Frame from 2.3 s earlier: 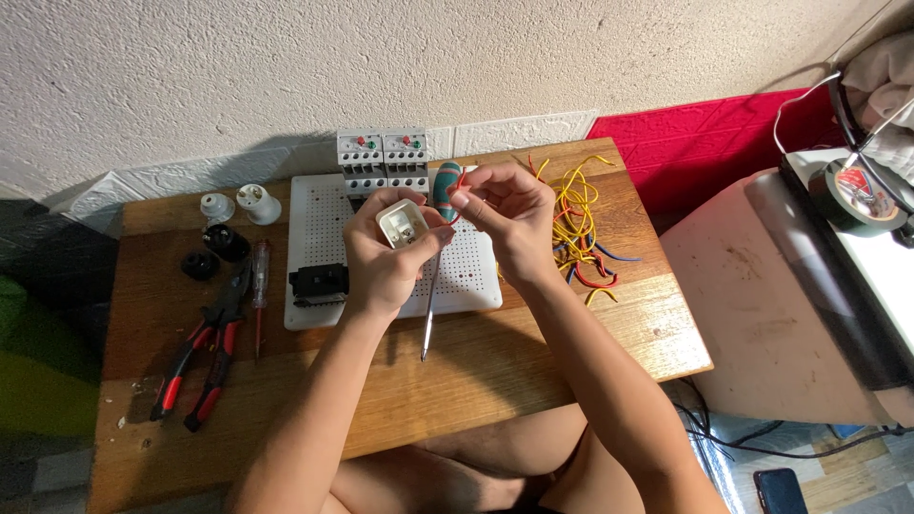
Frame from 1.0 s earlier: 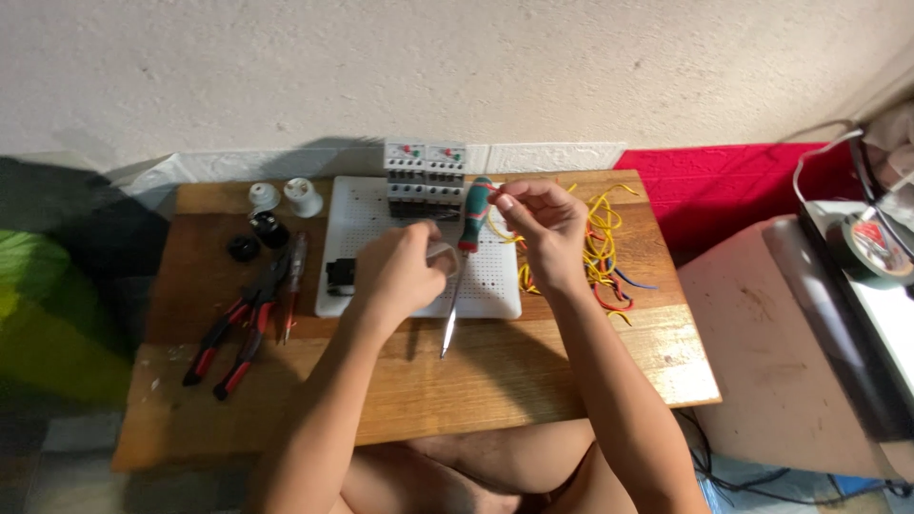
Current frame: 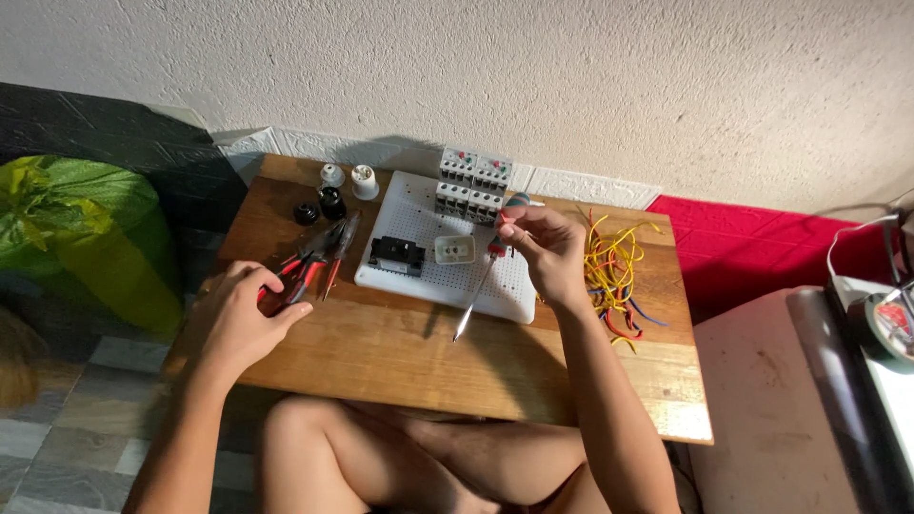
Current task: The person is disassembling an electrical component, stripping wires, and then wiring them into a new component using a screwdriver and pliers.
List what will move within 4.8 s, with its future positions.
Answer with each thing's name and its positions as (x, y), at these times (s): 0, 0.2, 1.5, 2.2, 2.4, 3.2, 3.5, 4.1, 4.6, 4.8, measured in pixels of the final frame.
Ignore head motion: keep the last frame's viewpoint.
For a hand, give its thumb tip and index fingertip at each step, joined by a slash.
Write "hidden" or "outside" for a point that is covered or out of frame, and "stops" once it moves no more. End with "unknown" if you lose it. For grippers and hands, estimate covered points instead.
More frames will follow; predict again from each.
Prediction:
short red wire: (504, 220) (502, 221) (508, 224) (507, 222) (509, 223) (504, 237) (505, 240) (509, 235) stops
red and black pliers: (306, 263) (306, 265) (313, 266) (418, 189) (449, 222) (464, 245) stops
left hand: (303, 311)/(278, 295) (299, 303)/(276, 304) (304, 302)/(295, 303) (404, 218)/(411, 240) (450, 249)/(431, 254) (459, 273)/(429, 274) (462, 275)/(430, 274) (461, 273)/(431, 274) (458, 270)/(429, 274) (455, 268)/(425, 275)
right hand: (498, 226)/(504, 211) (497, 227)/(503, 213) (499, 227)/(508, 211) (505, 222)/(501, 208) (501, 223)/(498, 217) (504, 236)/(496, 237) stops

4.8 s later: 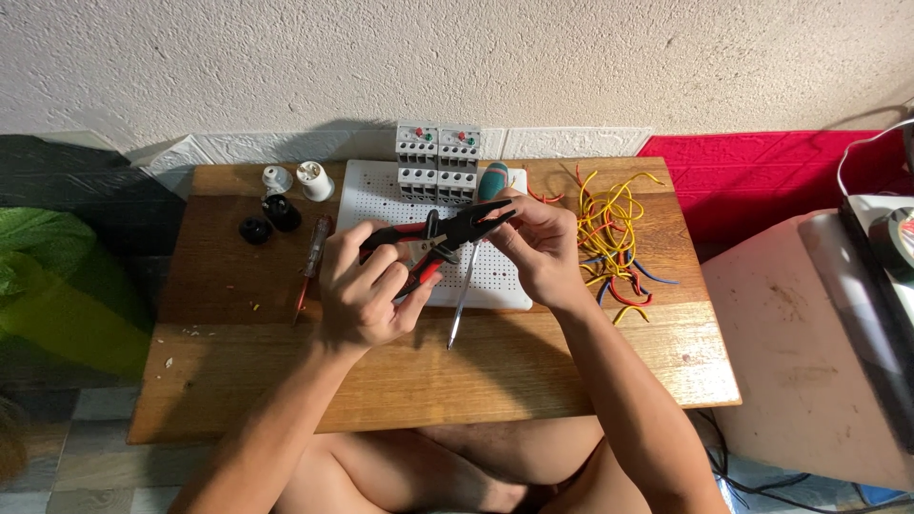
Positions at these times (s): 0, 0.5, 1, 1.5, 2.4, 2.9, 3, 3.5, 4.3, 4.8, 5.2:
short red wire: (493, 216) (489, 223) (485, 224) (483, 225) (547, 202) (555, 216) (555, 217) (534, 215) (450, 210) (397, 208) (458, 179)
red and black pliers: (438, 237) (435, 241) (429, 240) (429, 242) (355, 222) (208, 274) (210, 278) (204, 278) (201, 298) (235, 236) (401, 186)
left hand: (434, 271)/(401, 284) (435, 271)/(404, 273) (418, 244)/(399, 214) (420, 246)/(392, 226) (370, 250)/(346, 266) (196, 316)/(161, 309) (194, 323)/(157, 313) (158, 322)/(143, 315) (185, 334)/(159, 354) (261, 278)/(251, 312) (413, 223)/(374, 242)
right hand: (478, 223)/(474, 229) (476, 231)/(474, 238) (468, 232)/(466, 237) (468, 234)/(466, 240) (523, 181)/(511, 182) (517, 193)/(509, 184) (515, 195)/(507, 187) (501, 207)/(493, 204) (234, 332)/(269, 329) (398, 214)/(389, 205) (454, 184)/(451, 182)

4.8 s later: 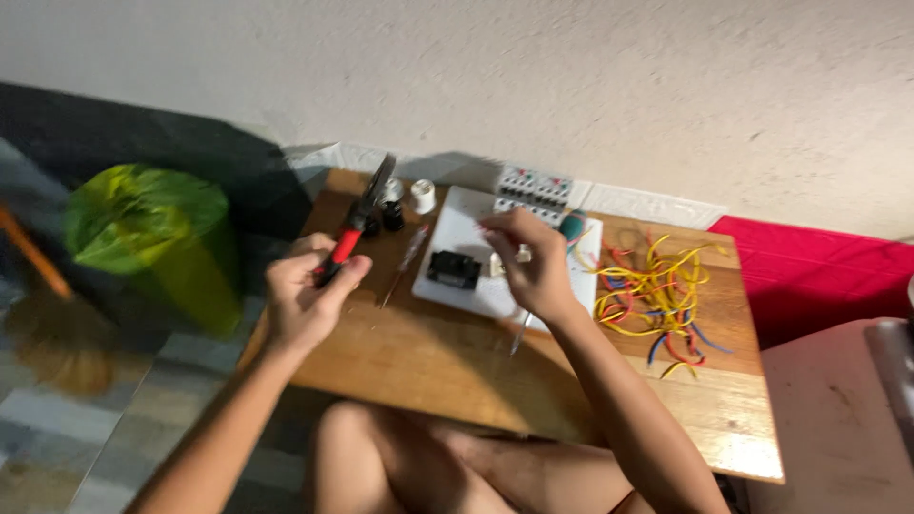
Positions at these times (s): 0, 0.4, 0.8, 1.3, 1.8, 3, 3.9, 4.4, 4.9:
short red wire: (486, 230) (540, 217) (539, 216) (535, 225) (534, 226) (552, 237) (540, 229) stops
red and black pliers: (354, 226) (494, 213) (490, 219) (494, 232) (496, 234) stops
left hand: (364, 263)/(348, 290) (498, 244)/(460, 254) (499, 253)/(458, 266) (500, 263)/(460, 268) (504, 265)/(461, 270) stops
right hand: (485, 235)/(479, 226) (536, 221)/(533, 218) (535, 230)/(533, 233) (533, 226)/(531, 225) (526, 224)/(528, 225) (528, 223)/(532, 225) (537, 228)/(535, 237) (536, 229)/(533, 237) (538, 227)/(540, 233)

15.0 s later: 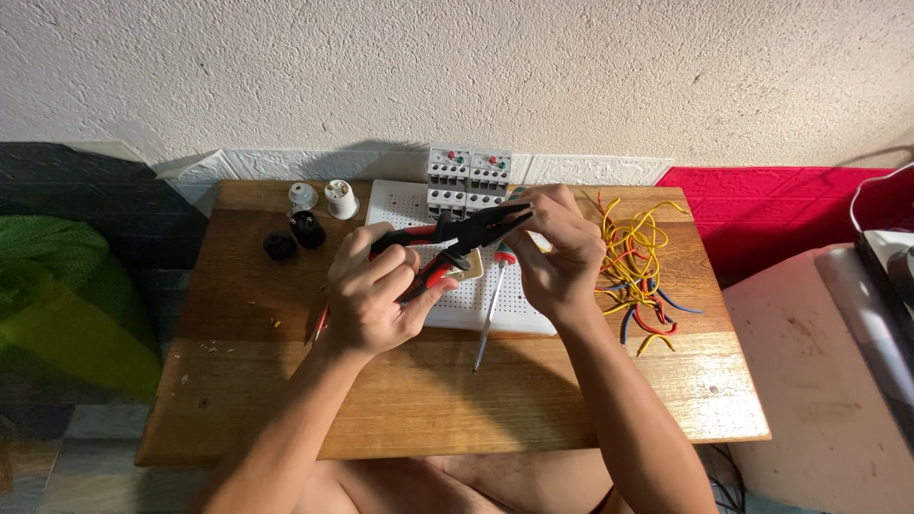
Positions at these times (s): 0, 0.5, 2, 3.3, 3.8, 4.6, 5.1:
short red wire: hidden hidden hidden (502, 222) (491, 215) (498, 222) (470, 237)
red and black pliers: (448, 243) (446, 239) (446, 238) (443, 229) (413, 205) (249, 309) (282, 299)
left hand: (451, 277)/(412, 289) (454, 276)/(414, 288) (454, 274)/(413, 288) (448, 264)/(409, 283) (433, 244)/(393, 266) (258, 342)/(233, 375) (293, 330)/(256, 363)
right hand: (487, 217)/(490, 228) (486, 217)/(491, 229) (497, 219)/(495, 221) (496, 222)/(488, 234) (486, 218)/(478, 217) (492, 223)/(488, 217) (476, 239)/(480, 233)

